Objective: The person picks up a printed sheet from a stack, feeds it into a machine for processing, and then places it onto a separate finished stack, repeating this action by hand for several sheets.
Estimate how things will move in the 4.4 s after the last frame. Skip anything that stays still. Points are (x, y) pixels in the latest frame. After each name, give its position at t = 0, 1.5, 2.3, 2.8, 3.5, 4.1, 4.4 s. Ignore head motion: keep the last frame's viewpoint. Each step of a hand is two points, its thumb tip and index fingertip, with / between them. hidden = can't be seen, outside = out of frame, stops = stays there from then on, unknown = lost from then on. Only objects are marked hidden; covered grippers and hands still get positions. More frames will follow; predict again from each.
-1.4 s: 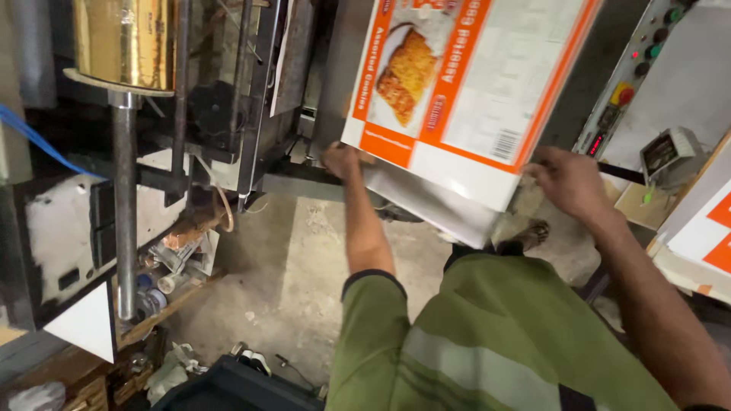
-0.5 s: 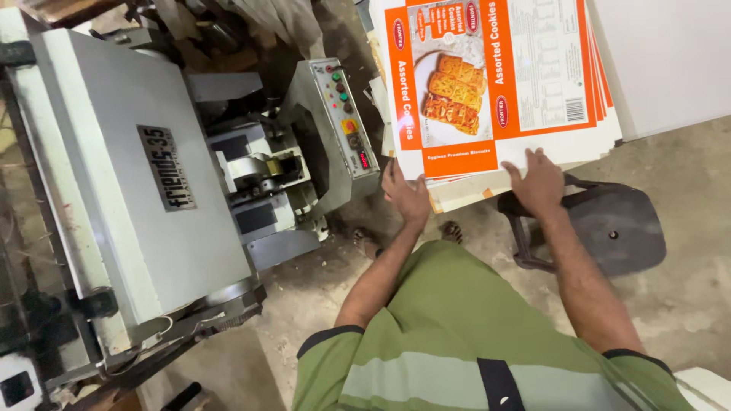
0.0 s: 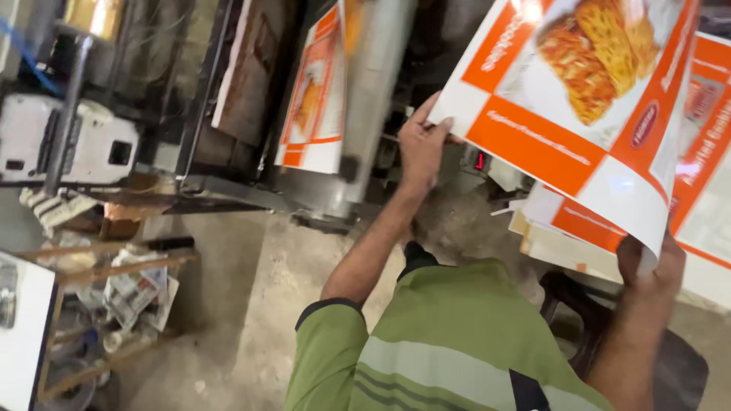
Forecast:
orange and white printed cookie box sheet: (594, 86) hidden (341, 94) hidden hidden hidden hidden
orange and white printed cookie box sheet: (702, 171) (684, 148) (528, 71) (439, 82) hidden hidden (358, 88)
orange and white printed cookie box sheet: hidden hidden (677, 190) (677, 190) (677, 190) (680, 143) (618, 90)
left hand: (449, 124)/(440, 97) (543, 197)/(525, 183) (406, 140)/(396, 121) (346, 156)/(343, 147) (482, 166)/(484, 157) (559, 175)/(554, 152) (462, 124)/(457, 99)
right hand: (651, 230)/(647, 213) (631, 233)/(663, 235) (604, 179)/(608, 166) (490, 152)/(501, 145) (712, 248)/outside (686, 250)/outside (657, 211)/(653, 196)

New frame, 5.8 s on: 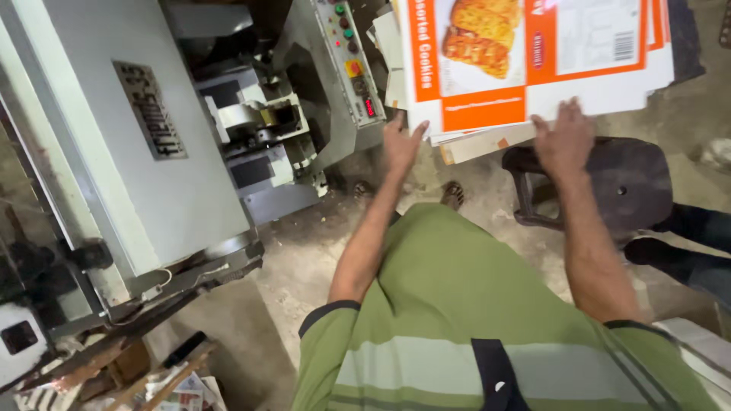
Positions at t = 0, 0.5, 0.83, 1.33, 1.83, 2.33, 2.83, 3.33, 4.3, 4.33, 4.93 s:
orange and white printed cookie box sheet: (528, 46) (484, 26) (310, 61) (268, 98) (234, 117) (190, 141) (135, 172) hidden hidden hidden hidden
orange and white printed cookie box sheet: hidden hidden (477, 82) (477, 82) (477, 82) (543, 43) (445, 31) (259, 87) hidden hidden (102, 189)
orange and white printed cookie box sheet: hidden hidden hidden hidden hidden hidden hidden (475, 74) (536, 29) (535, 28) (460, 5)
left hand: (420, 124)/(394, 112) (367, 100)/(345, 73) (251, 166)/(233, 151) (245, 203)/(238, 194) (101, 205)/(96, 192) (438, 138)/(412, 122) (309, 115)/(283, 88) (252, 188)/(241, 179) (422, 123)/(406, 113) (432, 123)/(411, 110) (321, 98)/(296, 70)
right hand: (535, 119)/(565, 104) (580, 100)/(582, 92) (428, 115)/(435, 92) (360, 147)/(358, 128) (399, 152)/(388, 145) (529, 145)/(562, 125) (574, 110)/(576, 91) (376, 121)/(385, 97) (540, 119)/(576, 98) (532, 125)/(567, 104) (564, 109)/(576, 87)

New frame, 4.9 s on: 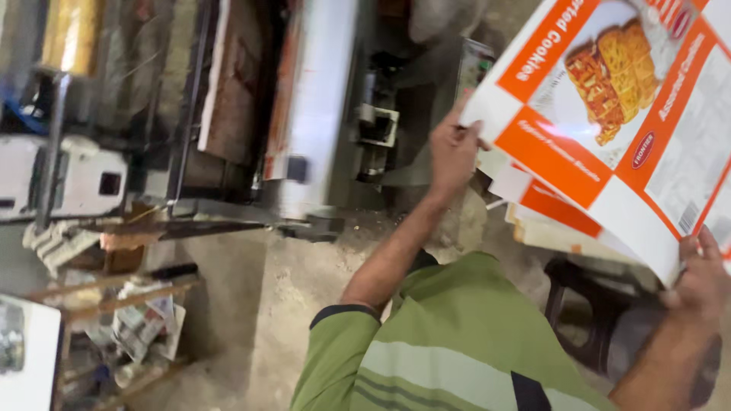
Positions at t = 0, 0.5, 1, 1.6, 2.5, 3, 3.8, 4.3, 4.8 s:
orange and white printed cookie box sheet: (628, 108) (427, 93) (360, 105) (360, 105) (360, 105) hidden hidden hidden hidden
orange and white printed cookie box sheet: hidden (603, 169) (603, 169) (688, 154) (452, 73) (400, 88) hidden hidden hidden
orange and white printed cookie box sheet: hidden hidden hidden hidden (666, 181) (666, 181) (666, 181) (673, 114) (459, 82)
left hand: (480, 125)/(472, 95) (340, 169)/(336, 157) (295, 152)/(295, 145) (539, 202)/(526, 179) (363, 149)/(358, 134) (330, 154)/(329, 158) (552, 194)/(538, 178) (555, 136)/(549, 110) (358, 154)/(356, 140)
right hand: (676, 237)/(693, 225) (484, 161)/(501, 147) (468, 177)/(471, 158) (615, 241)/(652, 232) (527, 153)/(541, 135) (461, 162)/(464, 149) (709, 237)/outside (728, 246)/outside (506, 143)/(519, 126)

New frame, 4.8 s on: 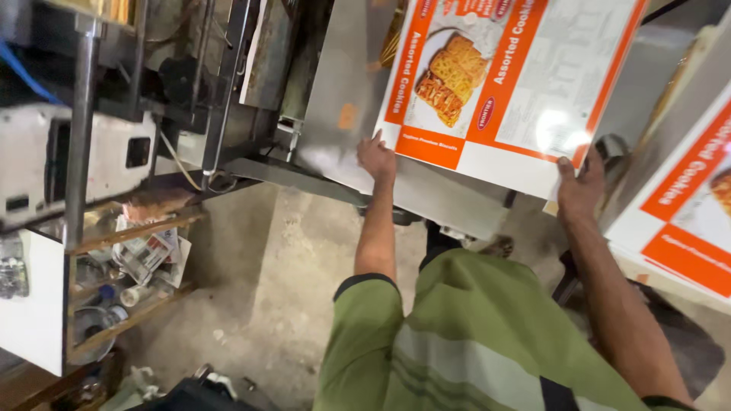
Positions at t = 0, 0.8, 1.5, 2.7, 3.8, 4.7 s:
orange and white printed cookie box sheet: (691, 194) (691, 194) outside (397, 77) hidden hidden
orange and white printed cookie box sheet: hidden hidden hidden (727, 181) outside (455, 74)
left hand: (382, 145)/(381, 130) (387, 137)/(396, 120) (636, 171)/(630, 143) (327, 122)/(325, 113) (618, 133)/(617, 94) (354, 141)/(348, 148)
right hand: (563, 162)/(582, 144) (695, 242)/(693, 234) outside (538, 170)/(542, 145) outside (523, 166)/(526, 150)

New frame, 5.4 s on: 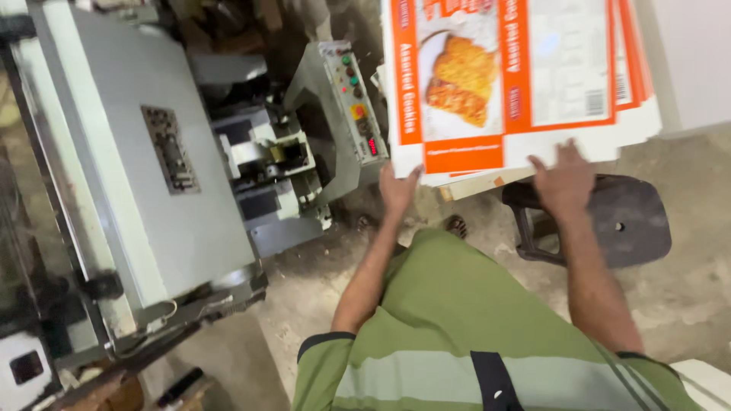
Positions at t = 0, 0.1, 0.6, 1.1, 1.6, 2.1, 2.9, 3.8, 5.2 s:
orange and white printed cookie box sheet: (503, 69) (494, 73) (396, 72) (285, 117) (231, 152) (231, 152) (231, 152) hidden hidden
orange and white printed cookie box sheet: hidden hidden (547, 80) (547, 80) (547, 80) (547, 80) (378, 51) (160, 164) (160, 164)
orange and white printed cookie box sheet: hidden hidden hidden hidden hidden hidden (513, 92) (513, 92) (337, 64)
left hand: (419, 168)/(405, 162) (413, 173)/(388, 161) (285, 167)/(261, 138) (249, 222)/(240, 213) (188, 230)/(182, 225) (410, 167)/(399, 159) (275, 175)/(252, 155) (170, 235)/(163, 230) (276, 187)/(258, 175)
right hand: (531, 161)/(560, 148) (522, 162)/(548, 148) (543, 156)/(527, 142) (366, 159)/(372, 138) (325, 206)/(319, 182) (553, 145)/(591, 128) (496, 131)/(488, 120) (358, 185)/(350, 160) (437, 120)/(444, 101)

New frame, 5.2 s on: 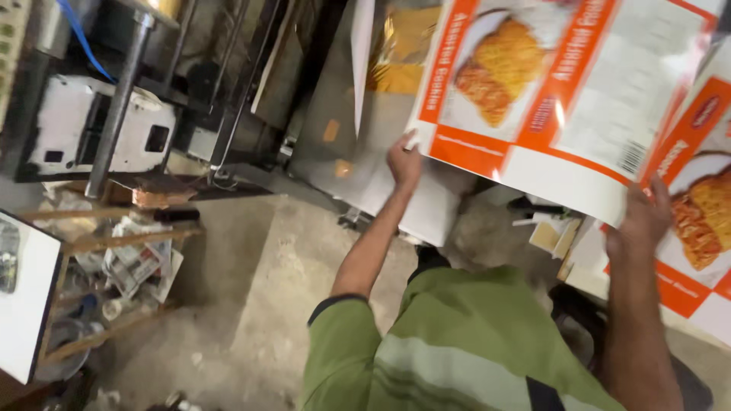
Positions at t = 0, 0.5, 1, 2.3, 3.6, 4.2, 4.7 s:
orange and white printed cookie box sheet: (560, 80) (454, 96) hidden hidden hidden hidden hidden
orange and white printed cookie box sheet: (694, 205) (694, 205) (694, 205) (516, 66) hidden (398, 91) hidden
orange and white printed cookie box sheet: hidden hidden hidden (677, 184) outside outside (480, 74)
left hand: (417, 146)/(409, 127) (351, 157)/(347, 149) (403, 114)/(409, 104) (394, 137)/(393, 120) (598, 208)/(585, 183) (622, 176)/(618, 142) (374, 151)/(370, 138)
right hand: (627, 183)/(641, 172) (505, 174)/(511, 161) (655, 226)/(667, 212) (569, 155)/(584, 141) (707, 249)/outside outside (536, 143)/(553, 127)

